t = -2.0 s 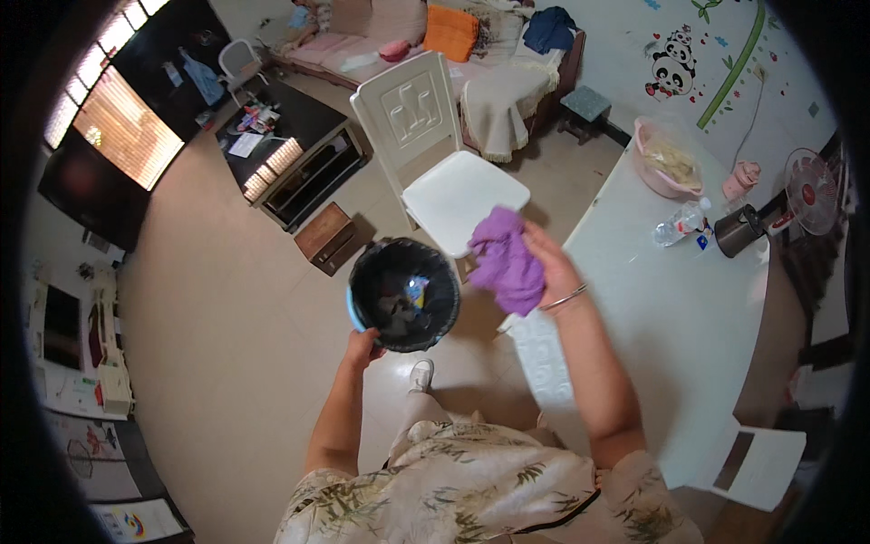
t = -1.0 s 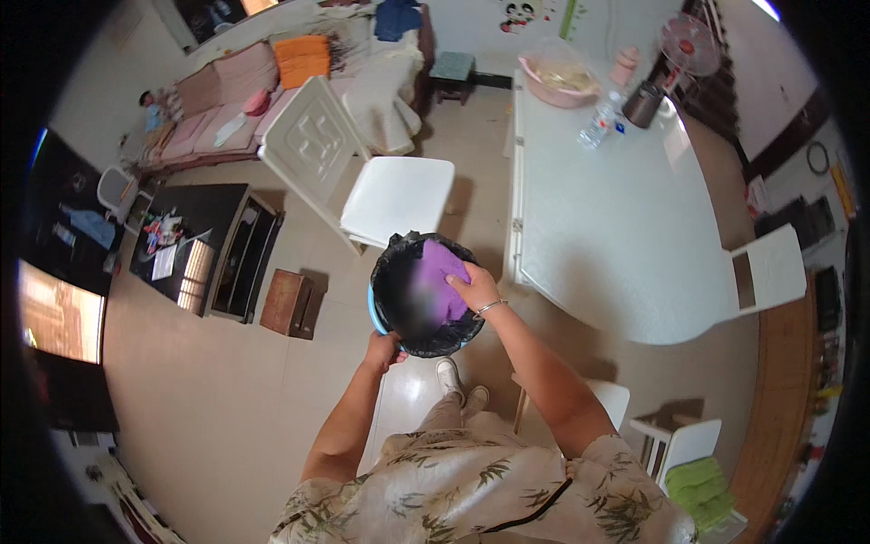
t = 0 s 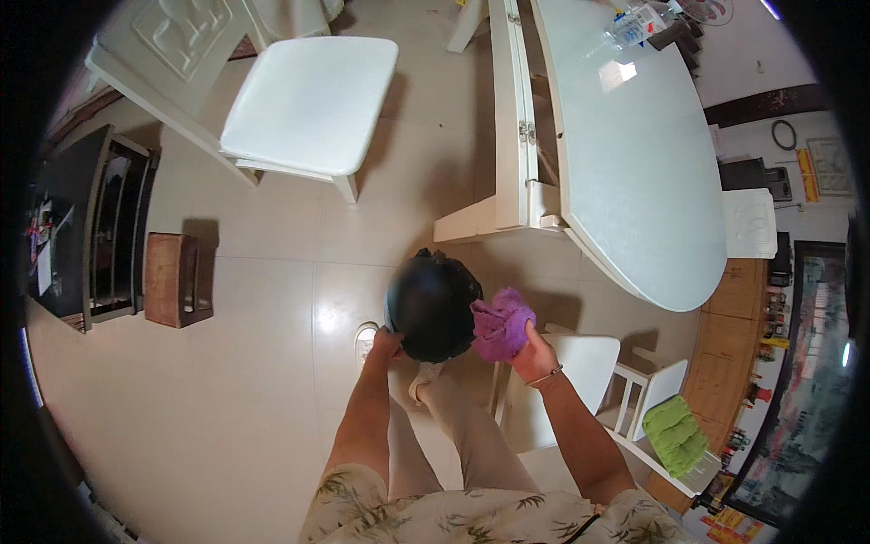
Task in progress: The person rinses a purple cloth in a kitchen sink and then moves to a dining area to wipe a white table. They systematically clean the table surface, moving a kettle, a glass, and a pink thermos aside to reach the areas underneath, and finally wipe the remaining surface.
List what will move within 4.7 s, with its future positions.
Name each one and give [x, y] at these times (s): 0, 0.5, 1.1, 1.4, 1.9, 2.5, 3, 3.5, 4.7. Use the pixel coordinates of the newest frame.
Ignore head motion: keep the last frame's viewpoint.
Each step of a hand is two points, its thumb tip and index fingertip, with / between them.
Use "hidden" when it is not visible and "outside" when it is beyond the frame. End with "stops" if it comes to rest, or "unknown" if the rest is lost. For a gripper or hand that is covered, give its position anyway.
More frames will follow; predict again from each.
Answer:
purple cloth: [500, 325] [497, 332] [565, 316] [592, 304] [601, 209] [569, 198] [627, 221] [659, 270] [583, 229]
left hand: [403, 334]/[396, 331] [413, 320]/[407, 314] [546, 318]/[553, 293] [575, 270]/[576, 266] [579, 169]/[604, 164] [524, 196]/[559, 182] [604, 212]/[630, 212] [648, 258]/[666, 267] [534, 203]/[572, 215]
right hand: [530, 320]/[504, 312] [520, 330]/[497, 317] [571, 329]/[585, 308] [616, 311]/[630, 297] [612, 259]/[624, 245] [524, 208]/[554, 202] [607, 216]/[630, 227] [646, 267]/[663, 282] [539, 219]/[581, 231]

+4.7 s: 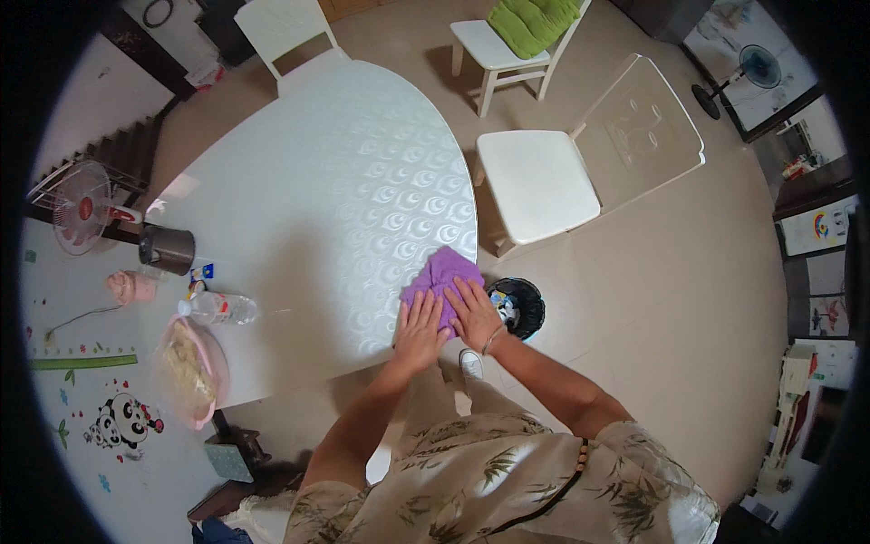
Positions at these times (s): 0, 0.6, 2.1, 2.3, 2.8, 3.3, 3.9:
purple cloth: [443, 283] [515, 321] [439, 236] [416, 303] [422, 311] [368, 254] [374, 290]
clear plastic water bottle: [222, 307] [222, 307] [222, 307] [222, 307] [222, 307] [222, 307] [220, 287]
left hand: [447, 329]/[438, 297] [499, 352]/[507, 322] [378, 320]/[379, 296] [349, 341]/[344, 321] [346, 369]/[339, 351] [329, 368]/[314, 348] [261, 281]/[241, 286]
right hand: [454, 320]/[449, 290] [537, 328]/[533, 314] [450, 257]/[446, 228] [418, 327]/[410, 299] [426, 338]/[414, 310] [360, 273]/[360, 242] [374, 309]/[370, 274]

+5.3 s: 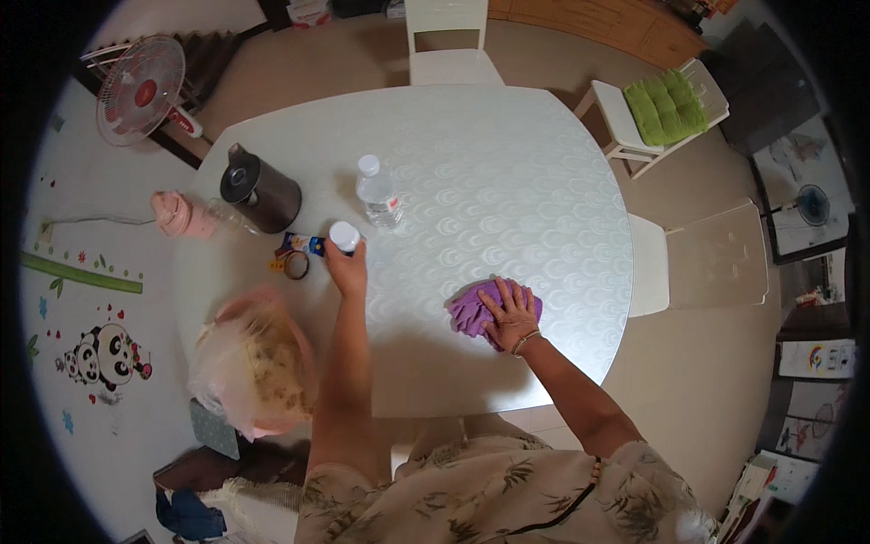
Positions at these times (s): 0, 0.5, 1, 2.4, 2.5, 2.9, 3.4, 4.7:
purple cloth: [492, 307] [490, 269] [398, 321] [593, 239] [600, 250] [583, 326] [584, 339] [398, 334]
small white bottle with blue label: [344, 239] [335, 206] stops
left hand: [358, 241]/[335, 233] [372, 299]/[353, 283] [358, 346]/[347, 325] [367, 349]/[355, 330] [368, 348]/[355, 329] [384, 339]/[372, 316] [401, 343]/[398, 318] [317, 383]/[322, 353]
right hand: [484, 323]/[482, 289] [478, 290]/[475, 257] [393, 348]/[381, 324] [575, 241]/[587, 223] [582, 253]/[595, 236] [558, 332]/[578, 313] [562, 342]/[581, 325] [383, 346]/[387, 320]

